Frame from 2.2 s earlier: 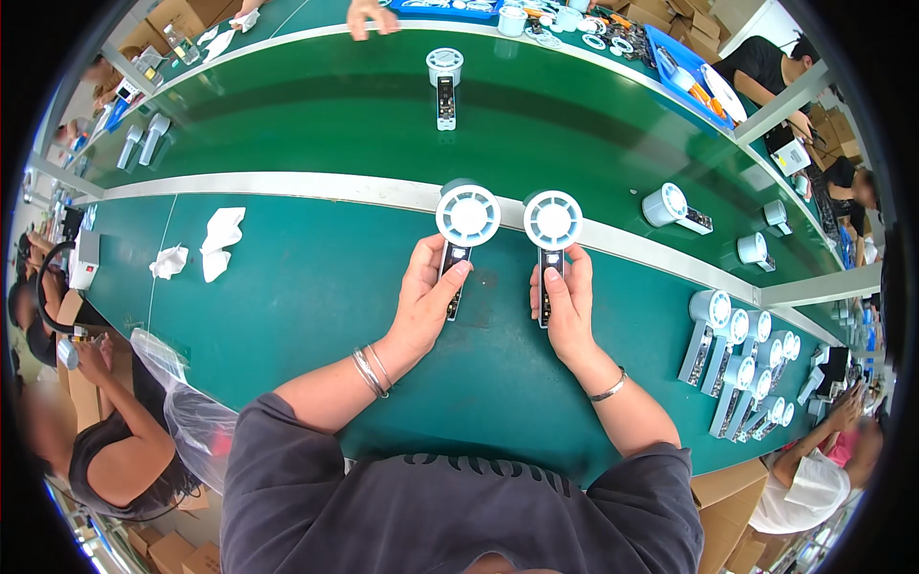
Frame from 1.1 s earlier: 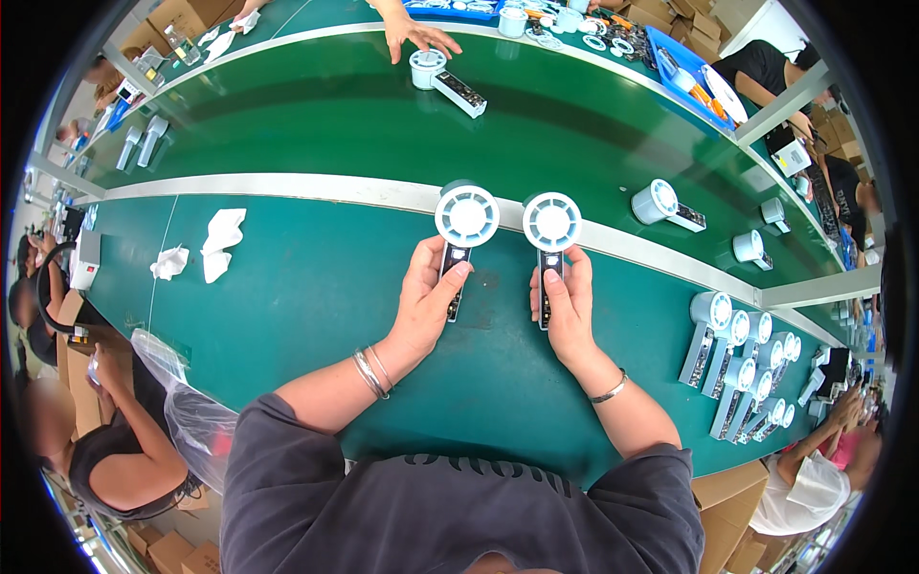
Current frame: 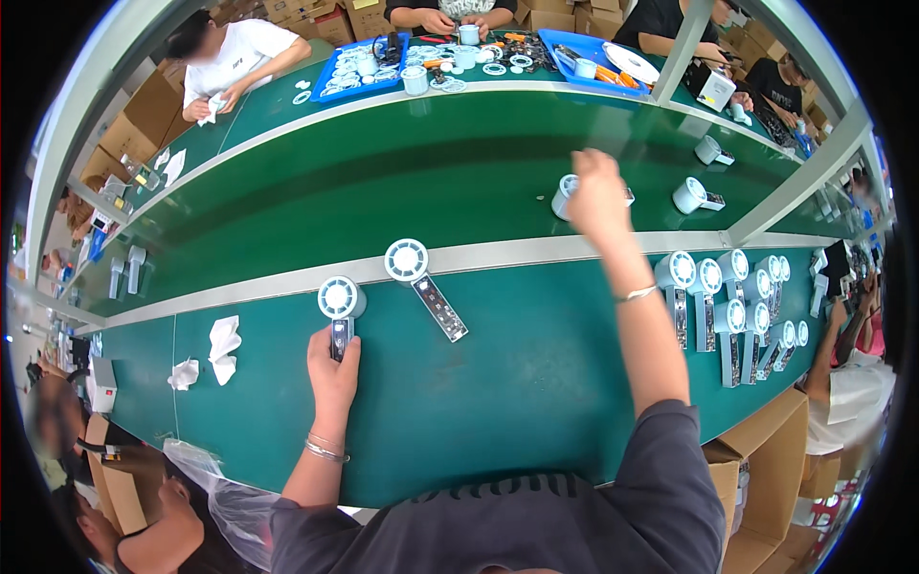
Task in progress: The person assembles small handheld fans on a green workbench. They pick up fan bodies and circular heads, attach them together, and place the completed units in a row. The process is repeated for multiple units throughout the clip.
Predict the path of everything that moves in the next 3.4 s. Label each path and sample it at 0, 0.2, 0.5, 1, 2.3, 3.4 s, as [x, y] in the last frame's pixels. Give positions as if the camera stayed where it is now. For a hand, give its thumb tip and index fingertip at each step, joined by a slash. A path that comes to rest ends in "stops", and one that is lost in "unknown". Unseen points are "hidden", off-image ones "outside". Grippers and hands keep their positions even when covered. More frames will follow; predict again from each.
light blue handheld fan: [577, 198] [592, 202] [565, 233] [504, 275] [510, 272] [511, 271]
right hand: [580, 192]/[576, 168] [606, 210]/[603, 200] [566, 253]/[569, 241] [517, 285]/[511, 274] [524, 293]/[523, 265] [525, 290]/[525, 263]

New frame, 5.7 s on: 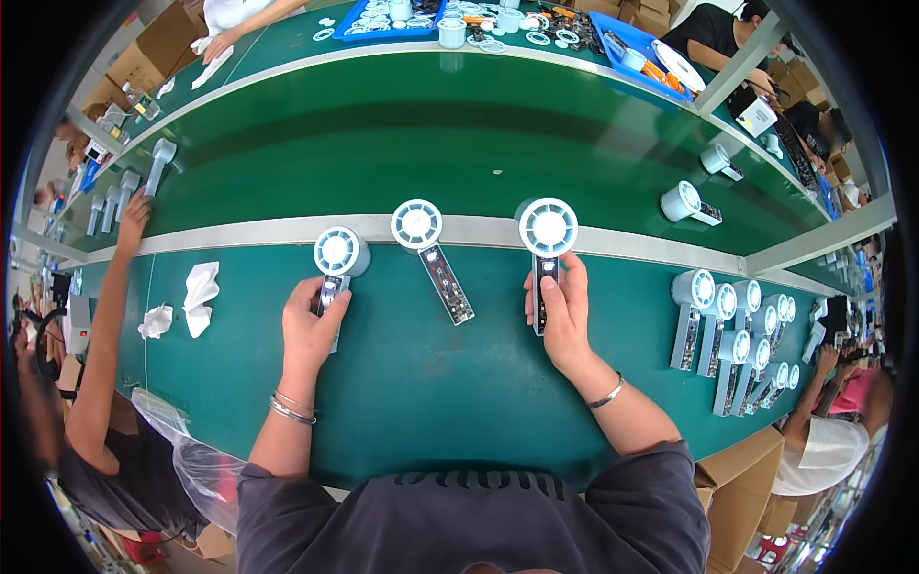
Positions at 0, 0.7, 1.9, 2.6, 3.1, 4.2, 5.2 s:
light blue handheld fan: [546, 260] hidden [511, 255] [481, 262] stops
light blue handheld fan: [689, 205] [689, 205] [689, 205] [683, 206] [711, 253] [587, 271] [585, 271]

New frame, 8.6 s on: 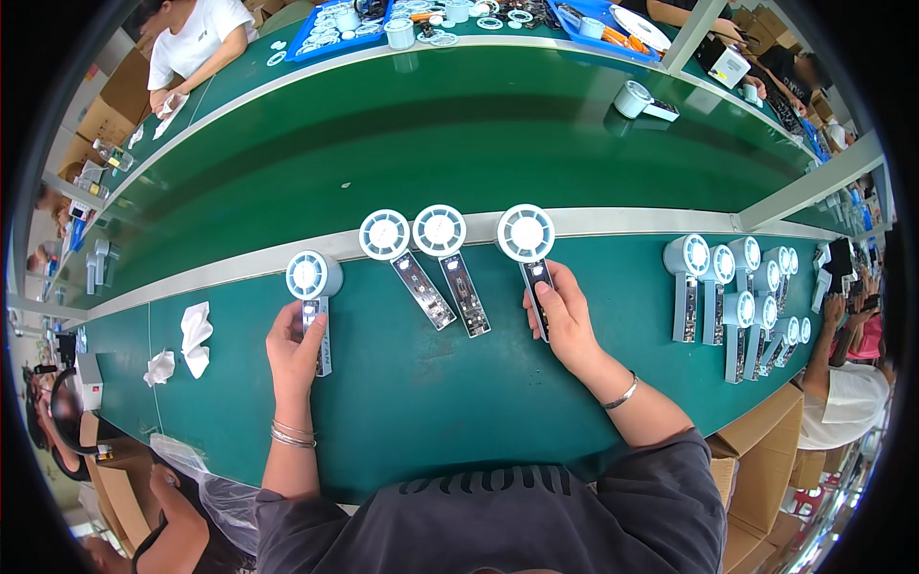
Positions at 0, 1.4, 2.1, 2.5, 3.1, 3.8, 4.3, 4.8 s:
light blue handheld fan: [533, 264] [507, 294] stops
light blue handheld fan: [643, 102] [633, 102] [644, 119] [583, 254] [573, 266] [564, 269] stops
left hand: [321, 316]/[312, 304] [322, 314]/[313, 305] [341, 308]/[330, 296] [340, 309]/[324, 292] [338, 312]/[322, 297] [320, 316]/[310, 305] stops
right hand: [543, 284]/[531, 269] [647, 115]/[651, 96] [637, 127]/[632, 108] [593, 253]/[578, 258] [582, 275]/[573, 262] [570, 288]/[563, 266] stops

